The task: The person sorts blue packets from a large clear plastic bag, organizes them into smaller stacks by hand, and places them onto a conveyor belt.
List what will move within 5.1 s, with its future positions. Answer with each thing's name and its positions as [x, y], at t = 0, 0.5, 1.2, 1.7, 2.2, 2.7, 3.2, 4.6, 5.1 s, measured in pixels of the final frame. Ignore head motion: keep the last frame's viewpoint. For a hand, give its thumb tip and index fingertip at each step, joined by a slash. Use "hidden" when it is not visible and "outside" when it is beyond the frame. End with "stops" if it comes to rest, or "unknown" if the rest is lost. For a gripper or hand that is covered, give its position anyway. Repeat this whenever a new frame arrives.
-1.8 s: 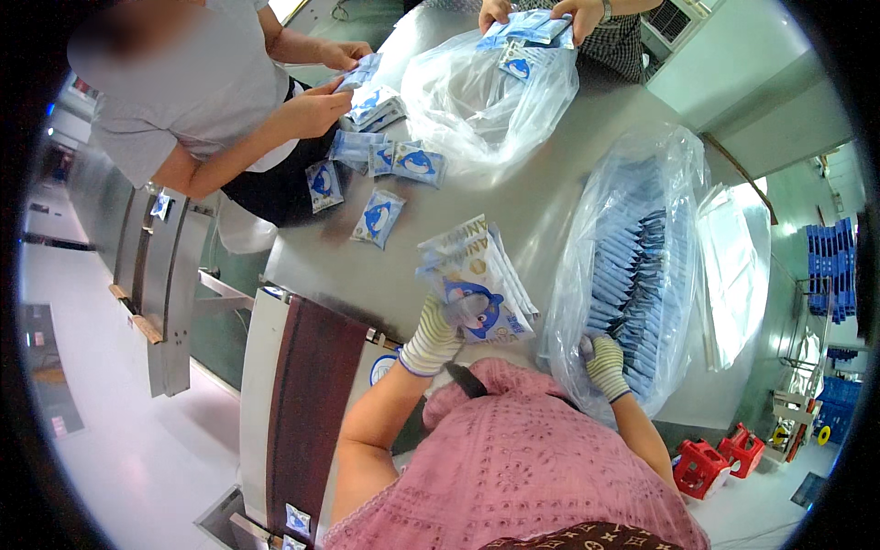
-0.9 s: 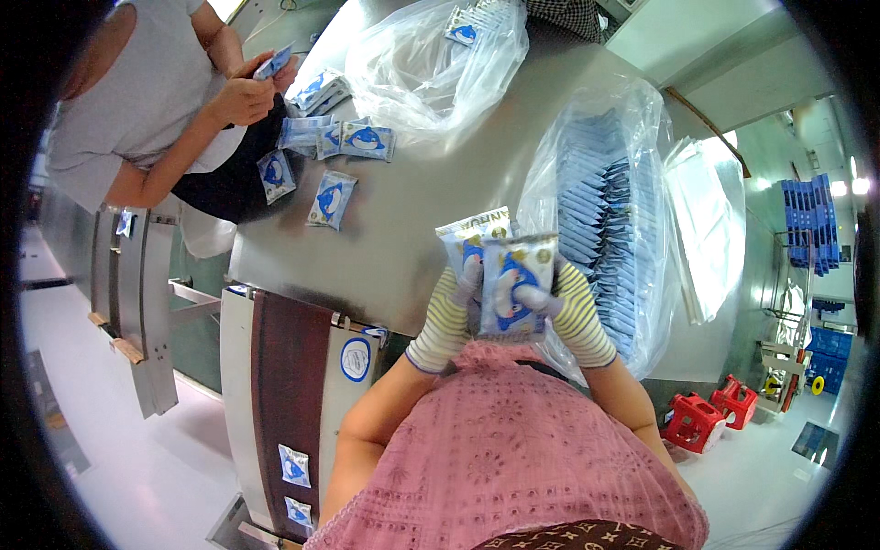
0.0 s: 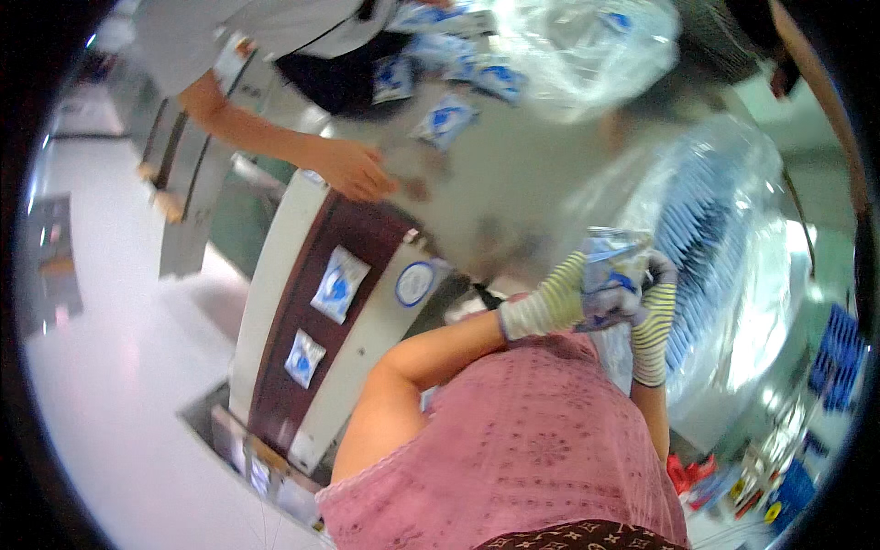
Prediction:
stack of blue dolphin packets: [613, 278] [570, 269] [557, 291] [533, 241] [528, 212] [528, 212] [528, 212] [536, 226] [528, 241]
blue dolphin packet: [304, 357] [304, 357] [341, 254] [404, 277] [494, 284] [537, 266] [556, 258] [591, 216] [541, 229]
blue dolphin packet: hidden [246, 467] [246, 467] [246, 467] [246, 467] [246, 467] [333, 286] hidden hidden
left hand: [618, 300]/[626, 264] [567, 279]/[550, 238] [384, 262]/[353, 240] [467, 256]/[461, 228] [517, 273]/[518, 258] [522, 268]/[530, 254] [365, 277]/[336, 258] [540, 198]/[519, 187] [538, 234]/[535, 235]
right hand: [615, 296]/[626, 267] [581, 278]/[561, 271] [584, 302]/[559, 273] [545, 240]/[558, 227] [520, 262]/[527, 227] [520, 261]/[525, 251] [587, 237]/[572, 243] [599, 231]/[572, 240] [536, 265]/[540, 253]

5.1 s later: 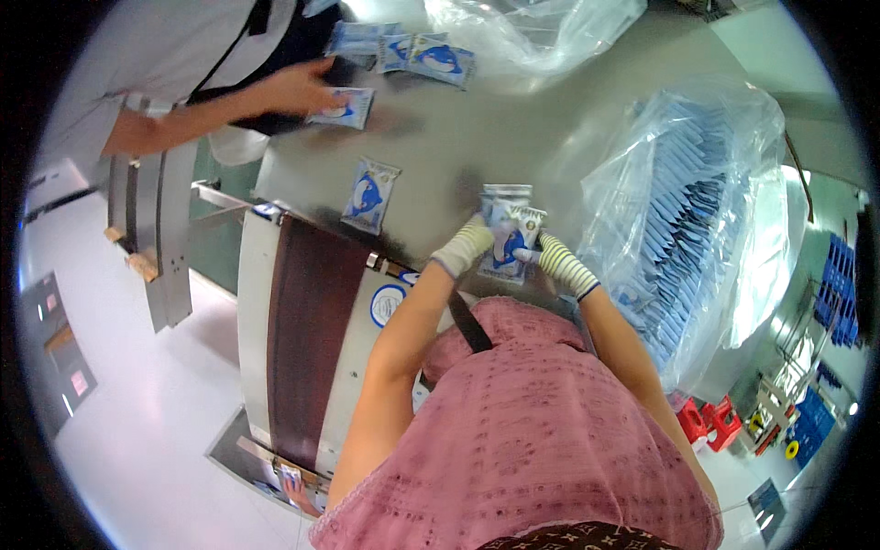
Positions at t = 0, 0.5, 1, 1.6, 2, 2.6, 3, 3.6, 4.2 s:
stack of blue dolphin packets: [506, 231] [524, 225] [496, 230] [551, 352] [553, 342] [555, 399] [575, 357] [560, 350] [546, 341]
left hand: [517, 221]/[514, 220] [513, 253]/[500, 201] [494, 235]/[490, 200] [534, 334]/[566, 299] [563, 356]/[567, 305] [560, 407]/[581, 381] [542, 322]/[579, 300] [535, 343]/[537, 303] [513, 370]/[523, 326]
right hand: [517, 256]/[522, 238] [542, 221]/[525, 214] [516, 202]/[505, 192] [603, 300]/[541, 267] [564, 332]/[559, 287] [542, 404]/[564, 343] [586, 350]/[586, 301] [620, 334]/[573, 304] [631, 298]/[575, 279]

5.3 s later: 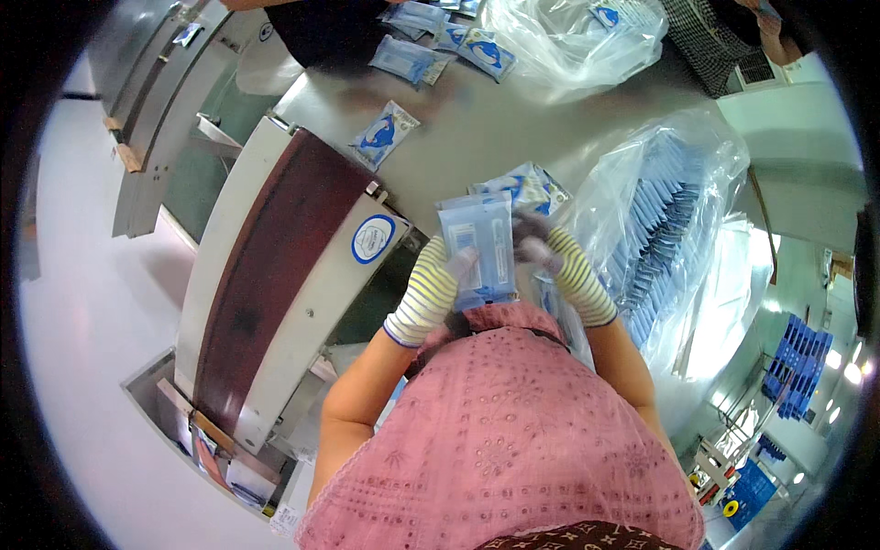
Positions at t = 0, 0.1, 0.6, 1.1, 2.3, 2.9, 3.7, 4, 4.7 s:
stack of blue dolphin packets: [478, 250] [487, 250] [506, 258] [514, 263] [551, 261] [541, 217] [524, 211] [507, 248] [508, 273]
left hand: [475, 246]/[485, 229] [482, 240]/[496, 225] [493, 237]/[512, 233] [521, 265]/[522, 234] [483, 186]/[484, 154] [524, 203]/[530, 189] [516, 245]/[488, 210] [521, 267]/[518, 243] [500, 255]/[489, 228]
right hand: [526, 247]/[521, 212] [512, 277]/[502, 229] [514, 289]/[512, 233] [514, 291]/[516, 234] [556, 257]/[554, 259] [566, 212]/[542, 205] [546, 211]/[536, 190] [514, 249]/[512, 217] [517, 268]/[504, 259]

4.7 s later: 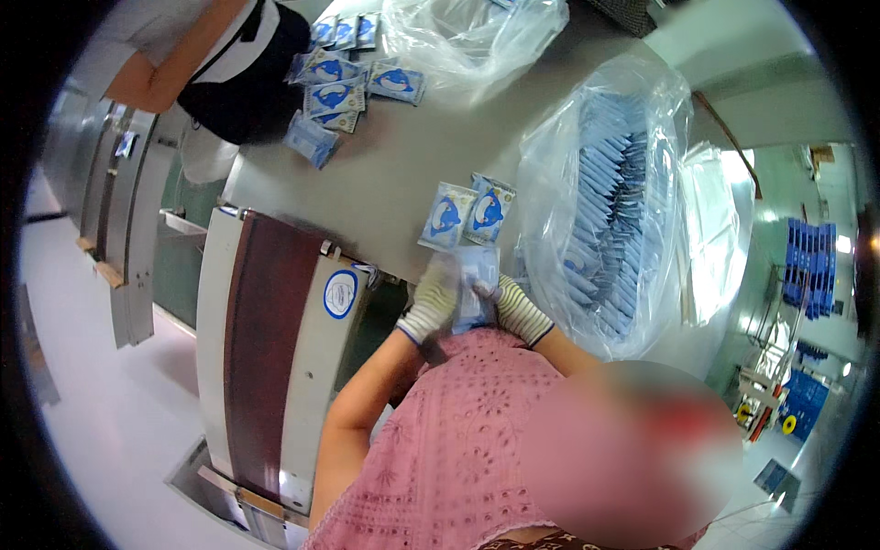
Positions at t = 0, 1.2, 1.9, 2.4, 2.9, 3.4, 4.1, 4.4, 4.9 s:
stack of blue dolphin packets: [474, 286] [514, 234] [446, 239] [403, 176] [431, 181] [470, 195] [477, 213] [468, 200] [466, 209]
left hand: [463, 270]/[446, 248] [504, 252]/[506, 243] [464, 263]/[457, 243] [411, 164]/[405, 158] [427, 187]/[419, 154] [468, 228]/[474, 207] [484, 242]/[487, 227] [478, 230]/[484, 216] [480, 222]/[487, 213]
right hand: [478, 281]/[467, 274] [521, 254]/[540, 229] [446, 237]/[446, 231] [470, 212]/[494, 214] [444, 212]/[460, 215] [474, 212]/[478, 215] [508, 219]/[484, 223] [495, 212]/[483, 206] [486, 212]/[477, 211]

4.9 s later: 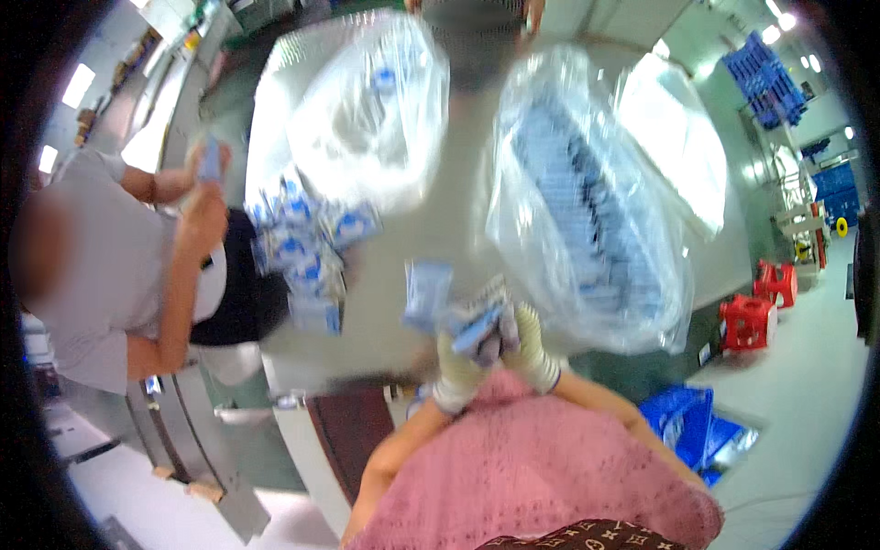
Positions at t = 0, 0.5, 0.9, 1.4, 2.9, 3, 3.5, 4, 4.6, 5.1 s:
stack of blue dolphin packets: [478, 319] [485, 306] [486, 308] [487, 306] [490, 308] [489, 310] [489, 307] [504, 324] [456, 294] [482, 287]
left hand: [497, 327]/[497, 315] [502, 321]/[496, 302] [502, 322]/[497, 304] [507, 324]/[501, 305] [510, 325]/[506, 312] [505, 326]/[506, 310] [507, 326]/[506, 306] [398, 298]/[393, 293] [453, 279]/[451, 280] [502, 329]/[503, 290]
right hand: [495, 311]/[487, 309] [508, 301]/[497, 306] [511, 304]/[495, 303] [511, 302]/[496, 302] [510, 304]/[495, 305] [512, 305]/[495, 306] [505, 307]/[495, 305] [519, 298]/[504, 317] [466, 281]/[471, 288] [480, 331]/[483, 269]

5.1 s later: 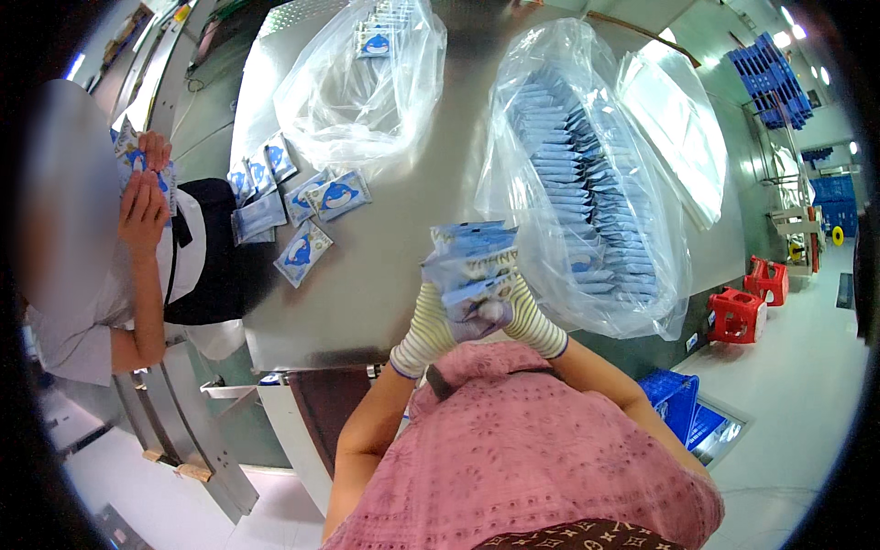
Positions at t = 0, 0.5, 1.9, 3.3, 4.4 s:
stack of blue dolphin packets: [472, 265] [492, 304] [570, 189] [568, 244] hidden
left hand: [491, 312]/[494, 270] [516, 352]/[520, 313] [578, 191]/[565, 172] [567, 241]/[565, 230] [479, 185]/[475, 191]
right hand: [468, 312]/[473, 246] [489, 358]/[515, 272] [572, 328]/[570, 321] [571, 247]/[573, 216] [574, 271]/[566, 237]

